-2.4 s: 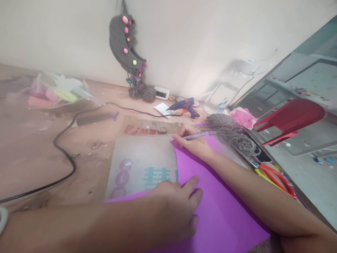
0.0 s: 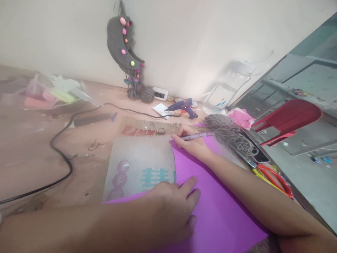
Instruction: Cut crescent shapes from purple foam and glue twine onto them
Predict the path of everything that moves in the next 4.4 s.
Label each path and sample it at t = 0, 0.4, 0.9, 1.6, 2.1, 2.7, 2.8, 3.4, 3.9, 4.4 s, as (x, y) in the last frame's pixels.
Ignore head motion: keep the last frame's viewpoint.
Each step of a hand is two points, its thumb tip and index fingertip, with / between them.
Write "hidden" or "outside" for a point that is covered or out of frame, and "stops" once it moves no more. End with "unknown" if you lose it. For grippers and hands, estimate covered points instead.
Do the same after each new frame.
translucent purple pen: (195, 136) (197, 135) (199, 135) (200, 133) (202, 134) (205, 133) (204, 133) (173, 137) (202, 154) (192, 149)
right hand: (171, 136)/(181, 139) (175, 135)/(184, 138) (178, 135)/(186, 138) (178, 134)/(186, 138) (180, 135)/(188, 138) (183, 138)/(192, 140) (183, 138)/(192, 140) (161, 132)/(161, 129) (185, 148)/(183, 149) (181, 140)/(179, 140)

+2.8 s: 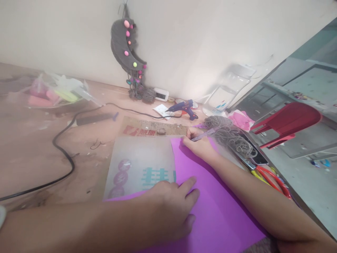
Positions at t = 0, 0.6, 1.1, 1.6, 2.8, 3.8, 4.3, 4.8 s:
translucent purple pen: (204, 134) (174, 138) (202, 155) (192, 150) (205, 134) (197, 134) (197, 133) (200, 133)
right hand: (183, 139)/(192, 141) (161, 132)/(161, 129) (185, 148)/(183, 150) (181, 140)/(179, 140) (182, 127)/(181, 133) (176, 133)/(184, 137) stops

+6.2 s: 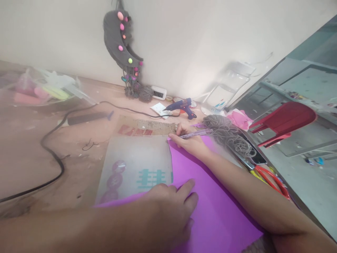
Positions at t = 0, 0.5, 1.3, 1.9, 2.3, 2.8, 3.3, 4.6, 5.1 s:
translucent purple pen: (194, 134) (196, 133) (201, 132) (202, 132) (210, 136) (210, 138) (210, 138) (215, 141) (217, 147)
left hand: (196, 220)/(196, 198) (194, 221)/(195, 196) (195, 221)/(197, 196) (190, 223)/(197, 201) (193, 221)/(198, 195) (189, 220)/(197, 197) (190, 218)/(195, 196) (188, 224)/(187, 214) (179, 224)/(192, 209)
right hand: (169, 134)/(180, 138) (175, 134)/(184, 137) (181, 136)/(189, 138) (184, 140)/(191, 140) (185, 135)/(189, 141) (186, 138)/(195, 141) (187, 141)/(196, 144) (187, 146)/(198, 149) (189, 146)/(200, 150)

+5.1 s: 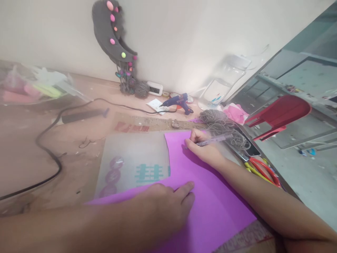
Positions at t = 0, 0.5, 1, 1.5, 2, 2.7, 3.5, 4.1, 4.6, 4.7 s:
translucent purple pen: (212, 141) (210, 142) (211, 143) (209, 147) (207, 155) (219, 140) (212, 132) (190, 124) (188, 126) (188, 126)
left hand: (176, 214)/(189, 200) (175, 214)/(189, 200) (179, 212)/(188, 201) (179, 213)/(188, 198) (177, 214)/(186, 202) (181, 213)/(188, 200) stops
right hand: (185, 140)/(196, 144) (184, 143)/(194, 145) (184, 143)/(195, 146) (182, 149)/(193, 151) (178, 158)/(190, 160) (192, 133)/(199, 141) (187, 130)/(194, 130) (170, 126)/(178, 129) (168, 128)/(177, 131) (168, 128)/(177, 131)

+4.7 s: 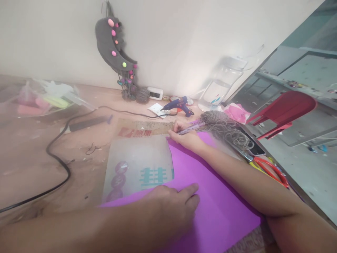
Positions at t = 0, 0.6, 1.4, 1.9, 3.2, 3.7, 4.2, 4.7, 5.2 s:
translucent purple pen: (189, 129) (189, 129) (196, 126) (200, 126) (199, 126) (199, 127) (201, 127) (205, 123) (209, 130)
left hand: (188, 214)/(191, 208) (188, 213)/(189, 208) (189, 214)/(196, 200) (186, 214)/(185, 211) (190, 213)/(196, 199) (189, 213)/(196, 199) (188, 213)/(196, 198) (187, 212)/(196, 199) (186, 213)/(194, 202)
right hand: (169, 132)/(178, 133) (171, 131)/(179, 133) (176, 127)/(184, 131) (179, 127)/(188, 130) (180, 129)/(187, 131) (180, 127)/(188, 131) (184, 130)/(190, 131) (188, 130)/(194, 131) (187, 124)/(189, 129)

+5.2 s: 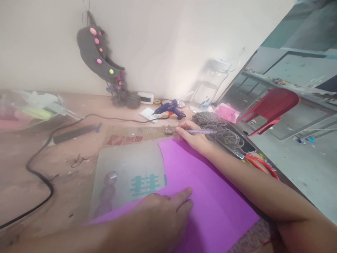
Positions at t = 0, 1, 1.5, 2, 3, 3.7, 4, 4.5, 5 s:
translucent purple pen: (199, 131) (188, 148) (196, 130) (186, 129) (188, 128) (190, 128) (191, 127) stops
right hand: (177, 128)/(180, 132) (173, 140)/(170, 142) (174, 126)/(170, 128) (165, 133)/(175, 135) (169, 132)/(177, 134) (174, 134)/(181, 135) (176, 134)/(183, 135) (175, 134)/(182, 135) (179, 137)/(185, 136)

